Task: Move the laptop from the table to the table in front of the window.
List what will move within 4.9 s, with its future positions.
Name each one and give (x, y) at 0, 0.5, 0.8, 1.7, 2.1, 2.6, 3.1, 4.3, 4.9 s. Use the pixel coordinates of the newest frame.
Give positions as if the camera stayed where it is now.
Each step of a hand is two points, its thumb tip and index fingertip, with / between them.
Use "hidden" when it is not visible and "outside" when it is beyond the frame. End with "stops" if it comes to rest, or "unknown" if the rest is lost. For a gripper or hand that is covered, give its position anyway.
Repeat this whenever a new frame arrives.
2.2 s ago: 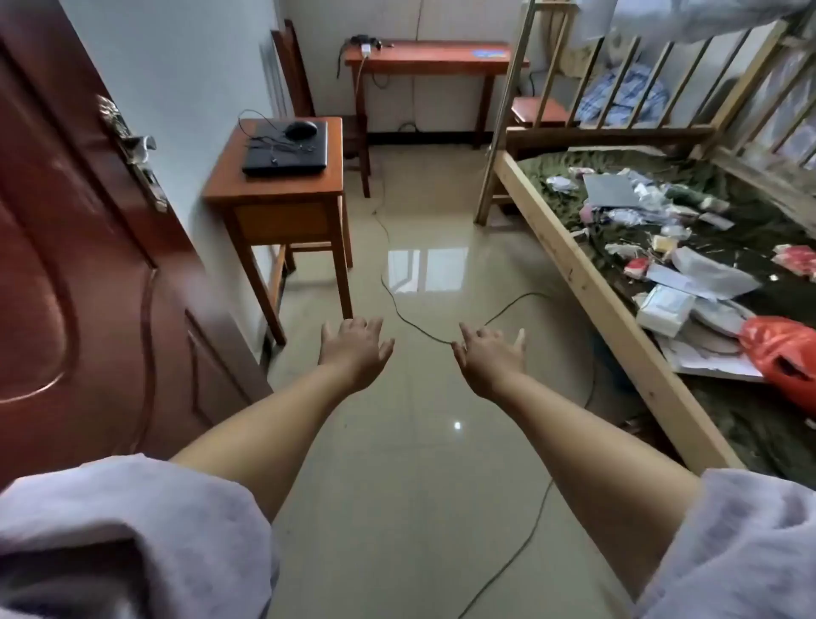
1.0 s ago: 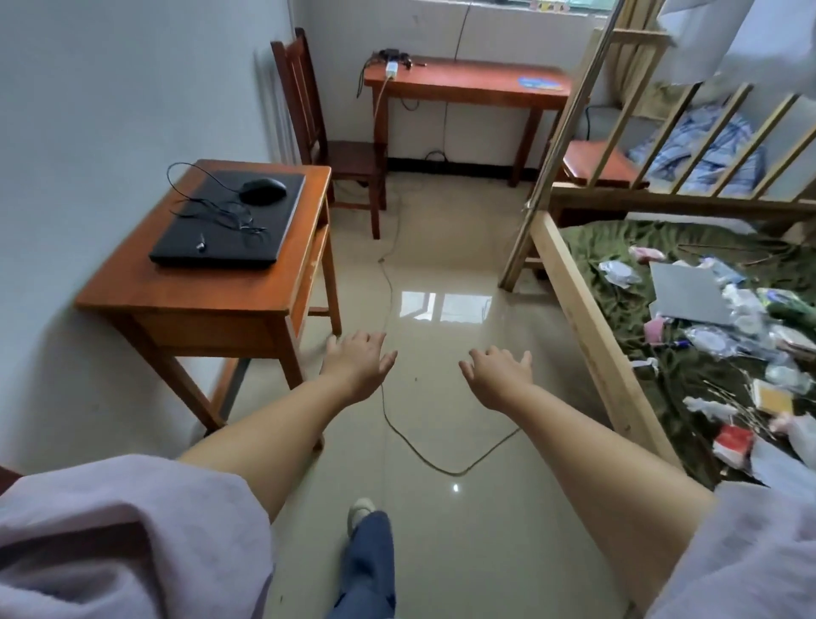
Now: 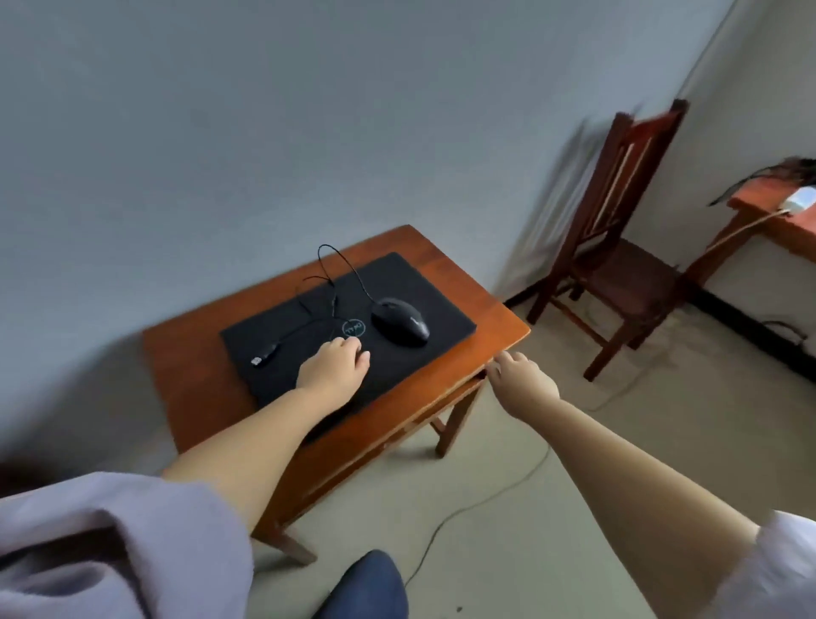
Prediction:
black Dell laptop: (349, 334) (349, 334) (361, 342) (432, 307) (600, 337) outside outside outside outside
left hand: (365, 349)/(357, 353) (267, 330)/(259, 334) (245, 358)/(227, 378) (342, 269)/(316, 293) (536, 263)/(504, 273) (762, 316)/(714, 319) outside outside outside
right hand: (496, 371)/(495, 368) (417, 278)/(422, 277) (418, 279)/(427, 283) (520, 268)/(519, 287) (724, 351)/(708, 374) outside outside outside outside

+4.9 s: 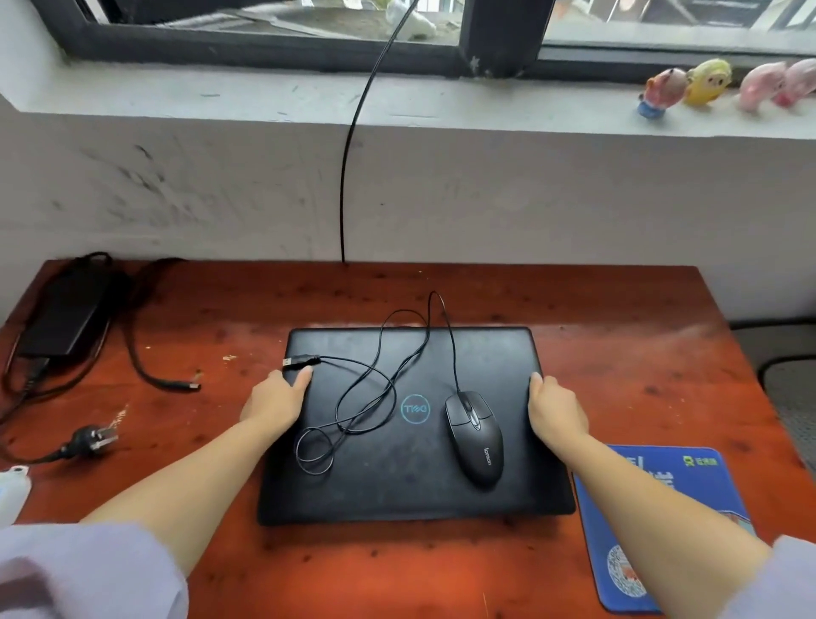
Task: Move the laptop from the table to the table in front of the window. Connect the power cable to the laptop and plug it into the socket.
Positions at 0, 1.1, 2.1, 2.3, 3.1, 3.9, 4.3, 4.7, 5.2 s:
black Dell laptop: (416, 424) (417, 421) (417, 421) (411, 423) (391, 406) (370, 409) (371, 407) (374, 413) (206, 507)
black power cable with adapter: (71, 314) (71, 314) (62, 313) (62, 311) (47, 305) (46, 305) (55, 306) (56, 308) (19, 322)
left hand: (305, 366)/(277, 384) (244, 467)/(245, 451) (248, 355)/(254, 348) (259, 351)/(264, 347) (267, 330)/(281, 326) (276, 337)/(279, 344) (283, 354)/(277, 349) (284, 355)/(280, 344) (129, 428)/(136, 415)
right hand: (539, 373)/(545, 395) (394, 382)/(378, 360) (317, 343)/(319, 329) (299, 330)/(323, 335) (310, 290)/(327, 317) (307, 297)/(316, 324) (305, 318)/(318, 338) (316, 333)/(325, 337) (181, 392)/(188, 385)

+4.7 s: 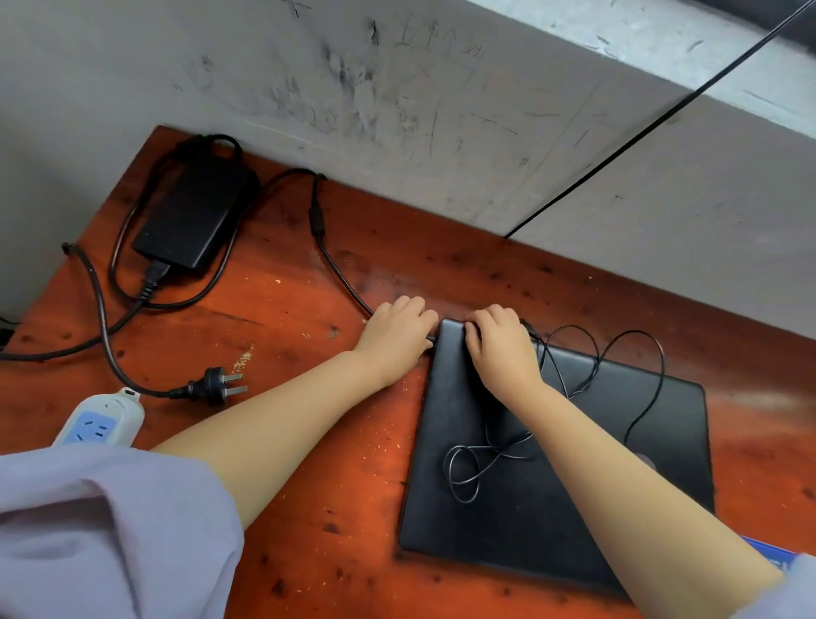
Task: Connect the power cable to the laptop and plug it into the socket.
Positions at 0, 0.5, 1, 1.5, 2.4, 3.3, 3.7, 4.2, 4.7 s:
black Dell laptop: (556, 457) (518, 430) stops
black power cable with adapter: (196, 212) (167, 229) (170, 223) (131, 239) (162, 235) (179, 225) (183, 223) (191, 217) (196, 213)
left hand: (430, 338)/(425, 321) (271, 390)/(273, 372) (132, 446)/(67, 413) (131, 446)/(77, 420) (128, 446)/(78, 419) (126, 445)/(80, 430) stops
right hand: (473, 324)/(475, 327) (333, 364)/(332, 351) (204, 377)/(207, 353) (74, 412)/(63, 402) (76, 415)/(62, 404) (50, 424)/(60, 398) (46, 428)/(56, 404) (41, 424)/(60, 401) (42, 423)/(63, 402)

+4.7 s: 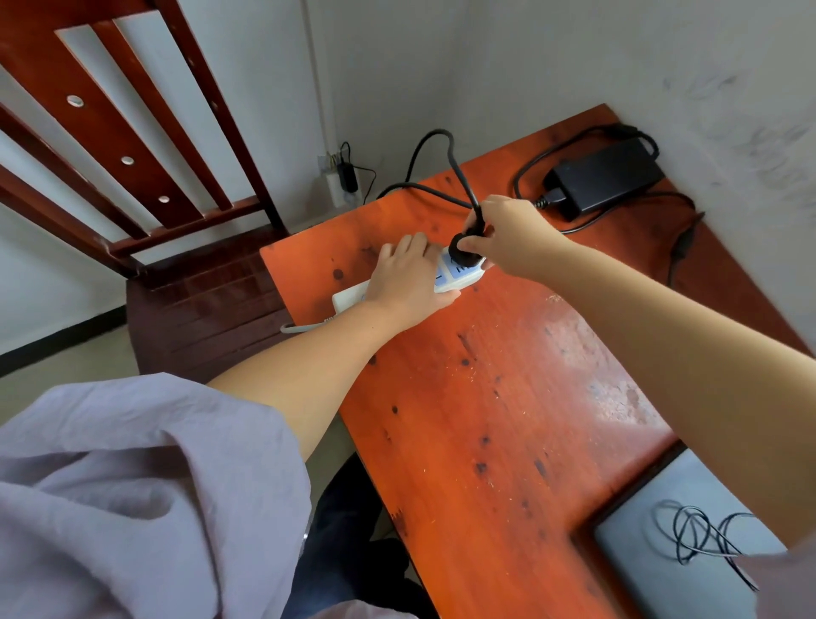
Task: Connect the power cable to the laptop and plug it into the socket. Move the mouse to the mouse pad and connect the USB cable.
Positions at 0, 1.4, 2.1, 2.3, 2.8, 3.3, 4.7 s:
left hand: (457, 285)/(435, 251) (653, 442)/(667, 431) (737, 536)/(746, 525) (776, 583)/(769, 559) outside outside outside
right hand: (462, 233)/(471, 231) (760, 561)/(742, 530) outside outside outside outside outside

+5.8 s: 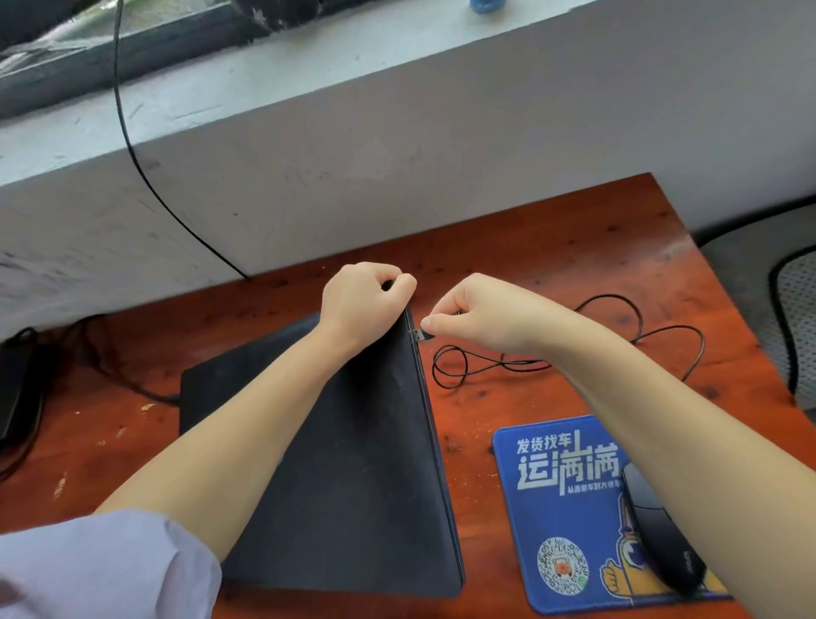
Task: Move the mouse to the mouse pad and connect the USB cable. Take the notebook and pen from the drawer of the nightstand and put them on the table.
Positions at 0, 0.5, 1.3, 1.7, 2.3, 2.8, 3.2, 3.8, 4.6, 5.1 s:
black Dell laptop: (325, 459) (331, 462) (324, 437) (314, 432) (314, 432) (314, 432) hidden hidden hidden hidden
left hand: (400, 279)/(379, 301) (404, 282)/(384, 302) (433, 309)/(424, 328) (435, 308)/(420, 301) (478, 455)/(481, 445) outside outside outside outside outside
right hand: (420, 319)/(457, 339) (417, 318)/(451, 348) (526, 274)/(507, 295) (525, 285)/(508, 297) (632, 489)/(613, 488) outside outside outside outside outside

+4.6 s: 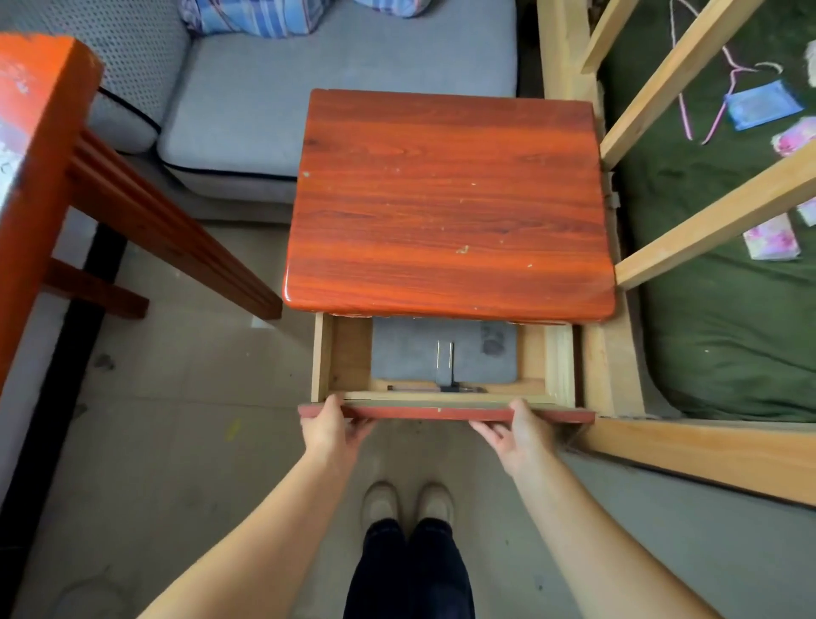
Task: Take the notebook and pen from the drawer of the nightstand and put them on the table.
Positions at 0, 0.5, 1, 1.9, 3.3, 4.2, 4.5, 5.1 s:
wooden nightstand drawer: (446, 373) (438, 381) (439, 368) (439, 368) (439, 377) (435, 322) hidden hidden
gray ring-bound notebook: (444, 351) (444, 351) (444, 351) (410, 402) (409, 471) (410, 374) (248, 393) hidden
black pen: (436, 388) (436, 388) (436, 388) hidden (508, 450) (497, 339) (408, 231) hidden
left hand: (345, 397)/(338, 394) (346, 423)/(352, 419) (370, 426)/(378, 440) (359, 385)/(363, 388) (401, 469)/(409, 458) (394, 377)/(393, 372) (191, 402)/(196, 402) unknown
right hand: (502, 398)/(506, 401) (492, 425)/(495, 431) (472, 424)/(462, 441) (516, 398)/(497, 396) (484, 453)/(486, 442) (475, 334)/(466, 324) (408, 199)/(344, 243) unknown

